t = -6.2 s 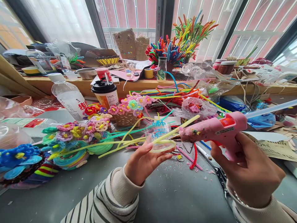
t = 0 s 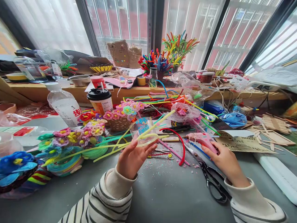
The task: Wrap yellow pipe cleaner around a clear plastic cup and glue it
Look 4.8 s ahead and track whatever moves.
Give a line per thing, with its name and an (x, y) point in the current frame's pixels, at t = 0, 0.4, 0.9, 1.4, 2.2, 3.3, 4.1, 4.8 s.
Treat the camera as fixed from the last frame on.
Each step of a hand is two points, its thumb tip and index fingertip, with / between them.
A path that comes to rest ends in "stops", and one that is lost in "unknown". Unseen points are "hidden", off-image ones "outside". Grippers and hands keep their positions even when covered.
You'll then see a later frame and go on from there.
pink hot glue gun: (203, 139) (206, 142) (204, 143) (203, 147) stops
clear plastic cup with blue print: (144, 130) (143, 130) (145, 131) (149, 134) (151, 135) (146, 137) (145, 139) (144, 139)
yellow pipe cleaner: (148, 134) (147, 135) (150, 136) (155, 139) (155, 141) (149, 147) (146, 149) (144, 144)
left hand: (137, 140)/(146, 131) (137, 139)/(147, 129) (139, 141)/(148, 135) (146, 143)/(145, 128) (144, 145)/(148, 129) (136, 153)/(148, 128) (127, 151)/(149, 131) (127, 150)/(148, 136)
right hand: (203, 146)/(204, 147) (207, 147)/(209, 145) (203, 147)/(208, 144) (171, 141)/(169, 129) (174, 137)/(170, 129) (176, 142)/(170, 141) (171, 149)/(165, 147) (169, 150)/(162, 146)

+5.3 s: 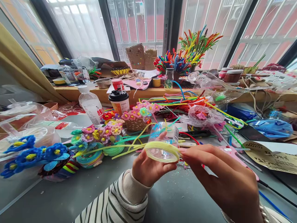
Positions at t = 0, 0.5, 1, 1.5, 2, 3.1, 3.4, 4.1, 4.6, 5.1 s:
clear plastic cup with blue print: (163, 142) (163, 140) (160, 142) (166, 132) (165, 131) (163, 134) (163, 134) (170, 137) (168, 139) (171, 141)
yellow pipe cleaner: (163, 146) (162, 144) (159, 157) (164, 143) (163, 140) (161, 142) (161, 142) (164, 140) (162, 141) (166, 141)
left hand: (145, 149)/(165, 131) (146, 147)/(164, 136) (143, 157)/(159, 128) (151, 140)/(158, 130) (152, 134)/(162, 131) (162, 142)/(165, 136) (162, 142)/(164, 134) (170, 148)/(162, 131) (174, 153)/(159, 132) (173, 154)/(162, 133)
right hand: (188, 161)/(181, 155) (187, 163)/(178, 154) (187, 163)/(180, 162) (185, 151)/(178, 148) (180, 148)/(175, 146) (177, 151)/(171, 147) (176, 150)/(171, 147) (180, 143)/(180, 145) (177, 143)/(177, 146) (179, 141)/(180, 144)

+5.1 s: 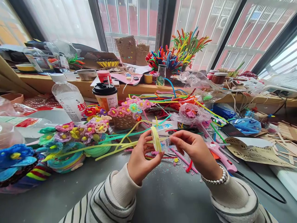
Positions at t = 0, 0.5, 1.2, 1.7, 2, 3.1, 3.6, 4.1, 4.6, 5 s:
clear plastic cup with blue print: (162, 139) (164, 141) (166, 142) (165, 142) (164, 140) (164, 138) (172, 145) stops
yellow pipe cleaner: (156, 139) (158, 141) (160, 143) (161, 143) (161, 143) (160, 142) (163, 151) (164, 151) (166, 150) (166, 150)
left hand: (164, 153)/(153, 131) (166, 156)/(154, 127) (167, 157)/(156, 130) (164, 156)/(155, 129) (158, 153)/(160, 133) (157, 151)/(161, 141) (166, 157)/(170, 157) (161, 157)/(172, 159) (159, 156)/(170, 150) (159, 156)/(169, 150)
right hand: (171, 138)/(171, 142) (173, 138)/(172, 142) (175, 138)/(174, 141) (176, 139)/(175, 142) (175, 140)/(175, 144) (175, 143)/(175, 145) (184, 155)/(177, 153) (175, 169)/(172, 164) (173, 160)/(173, 161) (173, 159)/(172, 160)

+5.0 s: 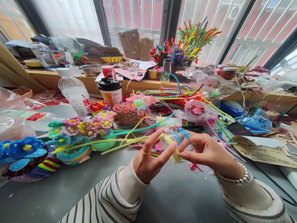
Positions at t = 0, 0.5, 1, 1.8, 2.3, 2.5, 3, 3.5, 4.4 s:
clear plastic cup with blue print: (177, 142) (178, 142) (172, 139) (167, 135) (169, 136) (169, 136) (166, 133) (168, 132) (174, 144)
yellow pipe cleaner: (172, 146) (171, 146) (170, 144) (167, 140) (168, 140) (164, 140) (160, 138) (161, 138) (170, 152)
left hand: (164, 152)/(175, 147) (166, 155)/(176, 150) (166, 151)/(169, 139) (161, 149)/(165, 134) (163, 150)/(166, 135) (168, 153)/(160, 131) (170, 149)/(154, 130) (172, 151)/(154, 126) (160, 137)/(171, 146)
right hand: (179, 156)/(178, 156) (177, 159)/(179, 160) (177, 151)/(174, 153) (177, 144)/(171, 138) (179, 141)/(175, 136) (179, 135)/(178, 130) (174, 139)/(173, 142) (172, 141)/(172, 145) (180, 151)/(181, 154)

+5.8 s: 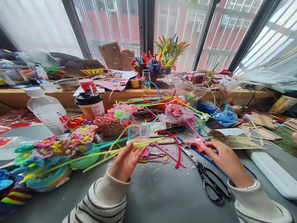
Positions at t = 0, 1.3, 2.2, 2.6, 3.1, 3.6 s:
pink hot glue gun: (198, 143) (200, 136) (201, 139) (201, 137) (194, 127) (179, 136)
left hand: (133, 141)/(137, 136) (130, 141)/(135, 136) (131, 142)/(134, 136) (132, 141)/(136, 136) (134, 141)/(141, 138) (140, 142)/(145, 142)
right hand: (202, 147)/(203, 146) (202, 144)/(206, 137) (197, 145)/(193, 143) (197, 141)/(200, 145) (196, 134)/(197, 140) (174, 144)/(183, 143)

